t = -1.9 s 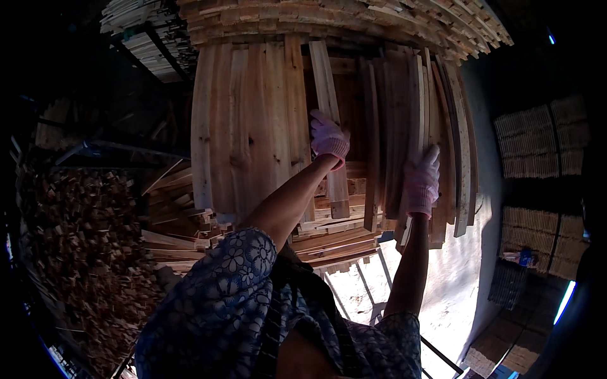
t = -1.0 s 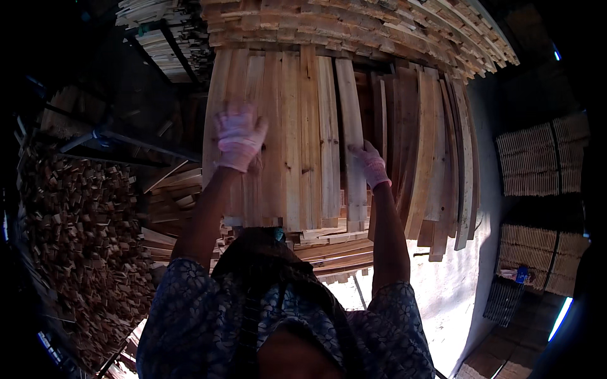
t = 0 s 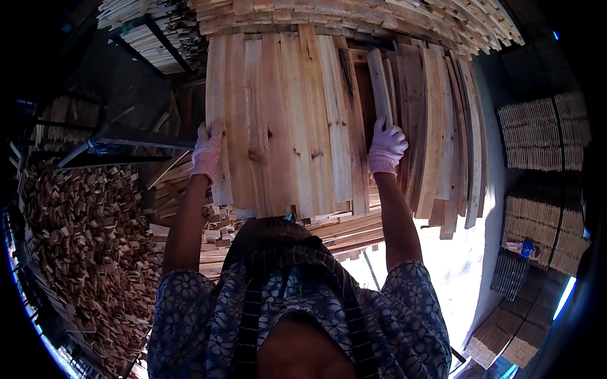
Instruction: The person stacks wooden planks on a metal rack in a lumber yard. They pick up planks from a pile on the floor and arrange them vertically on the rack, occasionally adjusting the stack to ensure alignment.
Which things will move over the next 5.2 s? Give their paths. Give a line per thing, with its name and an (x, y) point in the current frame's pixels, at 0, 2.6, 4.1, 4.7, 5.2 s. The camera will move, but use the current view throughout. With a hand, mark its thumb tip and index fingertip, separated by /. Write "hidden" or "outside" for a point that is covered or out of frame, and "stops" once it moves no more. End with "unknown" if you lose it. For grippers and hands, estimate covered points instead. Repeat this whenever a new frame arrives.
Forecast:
brown rough-edged plank: hidden (401, 144) (392, 125) (391, 117) (386, 129)
golden wide plank: hidden (429, 118) (259, 136) (281, 152) (269, 136)
left hand: (217, 123)/(207, 122) (401, 122)/(398, 116) (274, 131)/(254, 89) (297, 139)/(277, 93) (284, 120)/(248, 100)
right hand: (388, 131)/(386, 117) (421, 136)/(437, 113) (377, 114)/(391, 97) (379, 112)/(390, 97) (270, 141)/(306, 120)

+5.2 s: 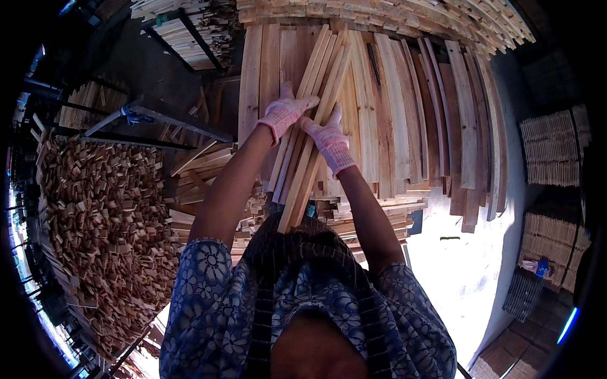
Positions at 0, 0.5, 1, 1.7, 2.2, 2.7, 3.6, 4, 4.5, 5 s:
golden wide plank: (302, 118) (320, 118) (247, 122) (228, 152) (224, 131) (256, 115) (230, 198) (292, 216) (318, 195) (325, 197)
small bunch of tan slats: (318, 133) (376, 144) (378, 120) (317, 41) (321, 38) (337, 37) stops
tan flat plank: hidden hidden hidden hidden hidden (278, 119) (311, 145) (319, 150) (322, 156) (340, 149)
tan plank with dark knot: hidden hidden hidden hidden hidden (281, 112) (302, 141) (308, 145) (314, 145) (358, 102)
left hand: (317, 102)/(284, 84) (335, 122)/(311, 82) (242, 126)/(232, 99) (226, 123)/(224, 117) (222, 115)/(200, 101) (230, 76)/(238, 73) (205, 179)/(225, 180) (290, 205)/(302, 204) (317, 186)/(326, 182) (322, 188)/(330, 182)
right hand: (303, 122)/(337, 108) (362, 135)/(386, 114) (369, 133)/(375, 107) (337, 50)/(313, 39) (305, 53)/(290, 35) (244, 101)/(247, 77) (347, 158)/(324, 129) (352, 162)/(332, 135) (349, 161)/(332, 137) (353, 131)/(363, 97)

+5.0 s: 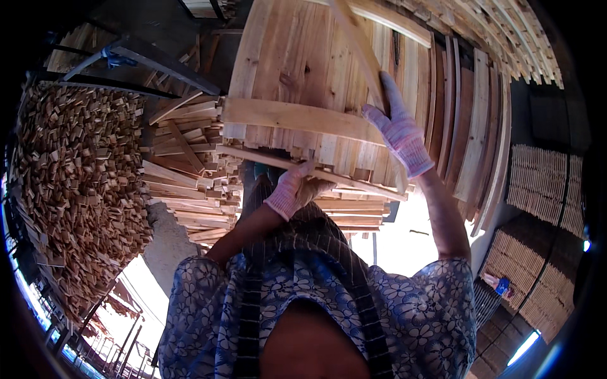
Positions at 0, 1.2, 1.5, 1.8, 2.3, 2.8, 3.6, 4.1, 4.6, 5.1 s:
golden wide plank: (311, 172) (333, 76) (291, 62) (288, 60) (251, 55) (255, 54) (237, 52) (244, 55) (249, 55) (243, 53)
tan plank with dark knot: (373, 81) (452, 106) hidden hidden hidden hidden hidden hidden hidden hidden
long pale plank: hidden hidden (499, 146) (500, 150) (364, 78) (282, 58) (272, 59) stops
brown grained plank: hidden hidden hidden hidden hidden hidden (487, 142) (491, 137) (358, 74) (294, 66)
left hand: (310, 163)/(319, 157) (333, 67)/(327, 33) (300, 62)/(293, 29) (301, 58)/(288, 30) (267, 50)/(256, 24) (262, 27)/(245, 32) (242, 28)/(229, 24) (243, 42)/(243, 34) (260, 26)/(240, 28) (254, 27)/(239, 27)
right hand: (360, 110)/(378, 76) (451, 141)/(456, 131) (487, 168)/(502, 160) (485, 164)/(503, 159) (355, 98)/(380, 78) (252, 68)/(276, 49) (478, 144)/(492, 151) (479, 142)/(493, 145) (342, 68)/(371, 61) (305, 60)/(328, 40)

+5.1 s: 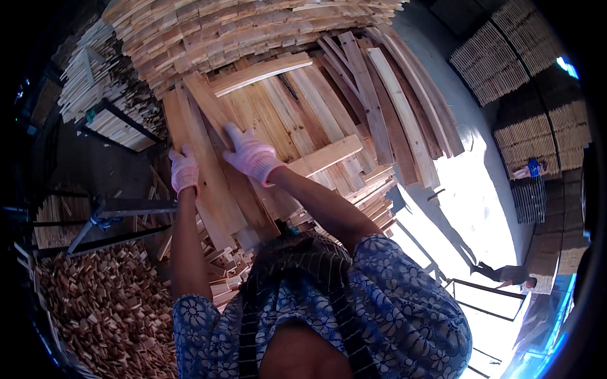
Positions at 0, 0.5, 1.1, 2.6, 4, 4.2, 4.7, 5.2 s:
tan grained plank: (368, 95) (367, 93) (239, 150) (243, 146) stops
grey-brown plank: hidden hidden hidden hidden (352, 101) (277, 135) (284, 130) (284, 130)
left hand: (183, 148)/(174, 154) (184, 153)/(177, 154) (186, 149)/(175, 154) (196, 169)/(174, 172) (196, 176)/(174, 179) (195, 172)/(172, 176) (193, 174)/(172, 179) (192, 176)/(171, 181)
right hand: (230, 153)/(234, 126) (369, 115)/(369, 95) (234, 157)/(239, 137) (248, 136)/(252, 121) (338, 101)/(337, 79) (266, 125)/(265, 115) (359, 116)/(376, 89) (360, 97)/(370, 81)

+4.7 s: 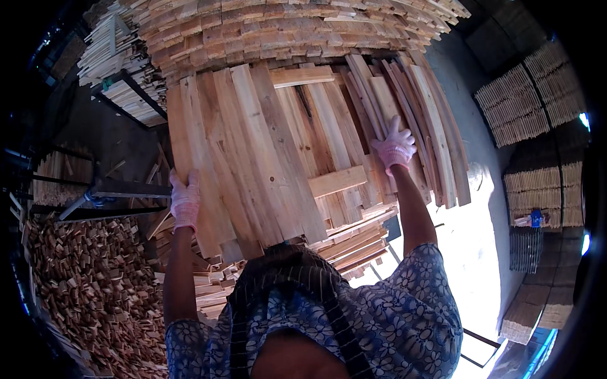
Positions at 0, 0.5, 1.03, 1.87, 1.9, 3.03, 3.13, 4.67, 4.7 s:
peach plank with knot: (391, 128) (389, 126) (377, 124) (309, 148) stops
whitish plank: hidden (397, 135) (389, 130) (329, 146) stops
reddish tan plank: hidden hidden hidden hidden hidden (371, 129) (372, 124) (340, 134) (340, 134)
left hand: (193, 172)/(172, 172) (192, 174)/(171, 174) (196, 174)/(174, 171) (207, 164)/(186, 163) (206, 164)/(185, 163) (190, 173)/(170, 171) stops
right hand: (373, 146)/(397, 121) (379, 126)/(393, 111) (371, 125)/(383, 99) (382, 129)/(391, 112) (380, 129)/(389, 112) (369, 148)/(375, 129) (375, 144)/(380, 123) (392, 130)/(397, 121) (393, 130)/(397, 122)

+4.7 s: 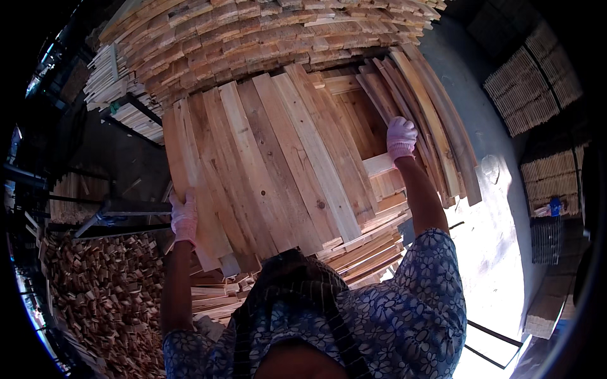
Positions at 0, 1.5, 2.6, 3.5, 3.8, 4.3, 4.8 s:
reddish tan plank: (335, 140) (335, 140) (335, 140) (343, 135) (350, 164) stops
bundle of pale slats: (393, 118) (219, 175) (160, 252) (181, 195) (161, 223) (186, 279) (237, 294)
bundle of tan planks: hidden (429, 119) (289, 149) (297, 143) (302, 142) (338, 109) (313, 119)
left hand: (190, 189)/(174, 190) (227, 189)/(199, 168) (148, 234)/(143, 224) (175, 162)/(174, 157) (153, 211)/(151, 207) (172, 279)/(177, 268) (236, 292)/(252, 284)
right hand: (396, 129)/(400, 120) (417, 117)/(430, 99) (357, 144)/(359, 133) (363, 188)/(371, 188) (323, 164)/(323, 135) (344, 139)/(350, 113) (314, 147)/(309, 121)

